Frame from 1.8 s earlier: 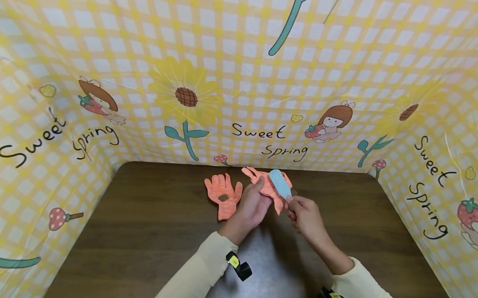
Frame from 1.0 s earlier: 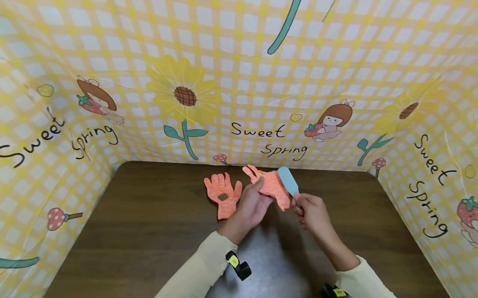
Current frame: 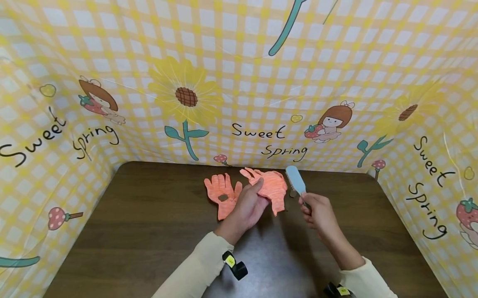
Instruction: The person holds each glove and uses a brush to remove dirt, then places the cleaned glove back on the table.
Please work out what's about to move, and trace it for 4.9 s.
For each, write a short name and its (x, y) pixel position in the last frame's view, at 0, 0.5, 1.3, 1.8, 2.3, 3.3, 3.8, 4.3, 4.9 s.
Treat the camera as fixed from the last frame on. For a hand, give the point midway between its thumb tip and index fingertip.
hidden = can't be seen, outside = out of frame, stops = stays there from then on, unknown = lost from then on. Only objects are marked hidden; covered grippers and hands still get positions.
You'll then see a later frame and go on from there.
light blue brush: (298, 185) (280, 185) (292, 183) (300, 180) (279, 184) (289, 181) (296, 179) (283, 181) (289, 178)
right hand: (291, 198) (276, 199) (288, 197) (294, 193) (277, 200) (285, 195) (292, 193) (281, 196) (286, 193)

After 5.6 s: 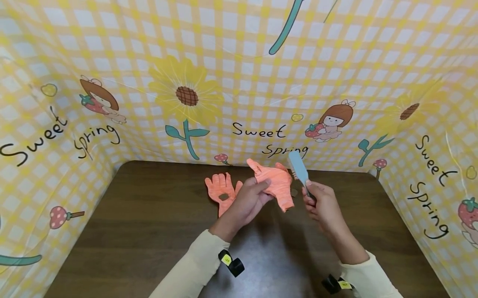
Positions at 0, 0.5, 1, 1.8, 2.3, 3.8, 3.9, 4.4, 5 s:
light blue brush: (301, 171) (287, 179) (294, 176) (285, 178) (290, 177) (304, 180) (304, 180) (304, 180) (301, 185)
orange knit glove: (275, 181) (273, 184) (276, 183) (272, 183) (272, 182) (271, 189) stops
left hand: (265, 173) (266, 173) (266, 174) (266, 172) (265, 174) (255, 179) (253, 177) (228, 170) (211, 190)
right hand: (294, 188) (285, 194) (291, 190) (283, 193) (288, 191) (300, 193) (300, 193) (300, 194) (297, 198)

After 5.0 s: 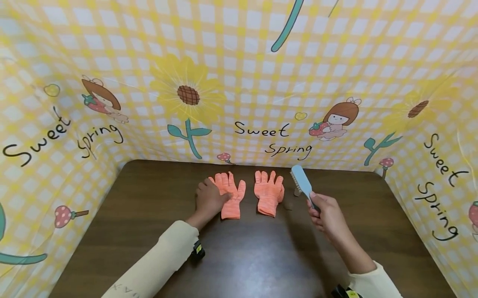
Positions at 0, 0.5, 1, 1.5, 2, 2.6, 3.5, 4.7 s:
light blue brush: (304, 185) (302, 192) (301, 193) (301, 194) (300, 195) (298, 191) (296, 190) (311, 186)
orange knit glove: (231, 195) (231, 195) (234, 195) (234, 195) (236, 192) (248, 178) (293, 193) (293, 191)
left hand: (213, 189) (214, 185) (214, 184) (216, 185) (217, 178) (238, 168) (279, 182) (276, 181)
right hand: (300, 199) (298, 205) (298, 207) (297, 208) (297, 207) (294, 204) (291, 204) (304, 199)

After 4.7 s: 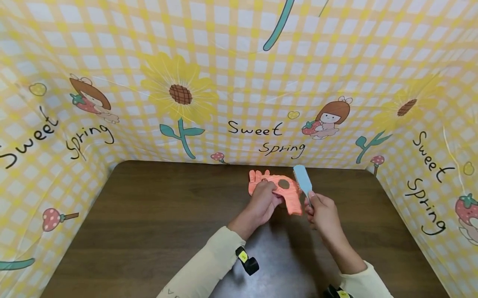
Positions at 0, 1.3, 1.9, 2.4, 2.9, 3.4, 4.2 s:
light blue brush: (305, 185) (301, 186) (305, 188) (297, 183) (295, 180) (308, 178) (291, 179)
orange knit glove: (286, 190) (286, 187) (286, 188) (283, 188) (283, 184) (282, 183) (280, 181)
right hand: (298, 197) (296, 199) (299, 198) (294, 197) (291, 194) (301, 191) (287, 193)

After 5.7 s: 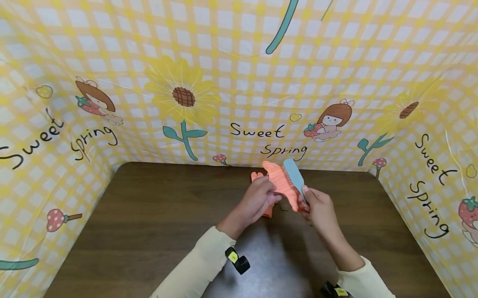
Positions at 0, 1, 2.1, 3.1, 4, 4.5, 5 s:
light blue brush: (297, 180) (288, 184) (312, 174) (303, 180) (291, 183) (297, 180) (312, 175)
left hand: (270, 182) (275, 179) (264, 185) (265, 186) (269, 184) (262, 188) (261, 189)
right hand: (292, 194) (287, 198) (303, 189) (298, 193) (289, 197) (295, 193) (303, 189)

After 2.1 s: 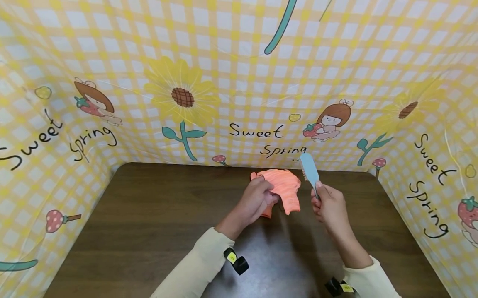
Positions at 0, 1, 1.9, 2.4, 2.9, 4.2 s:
light blue brush: (311, 174) (303, 180) (290, 183) (297, 180) (311, 176) (306, 180)
right hand: (303, 189) (298, 193) (289, 197) (295, 194) (302, 189) (299, 192)

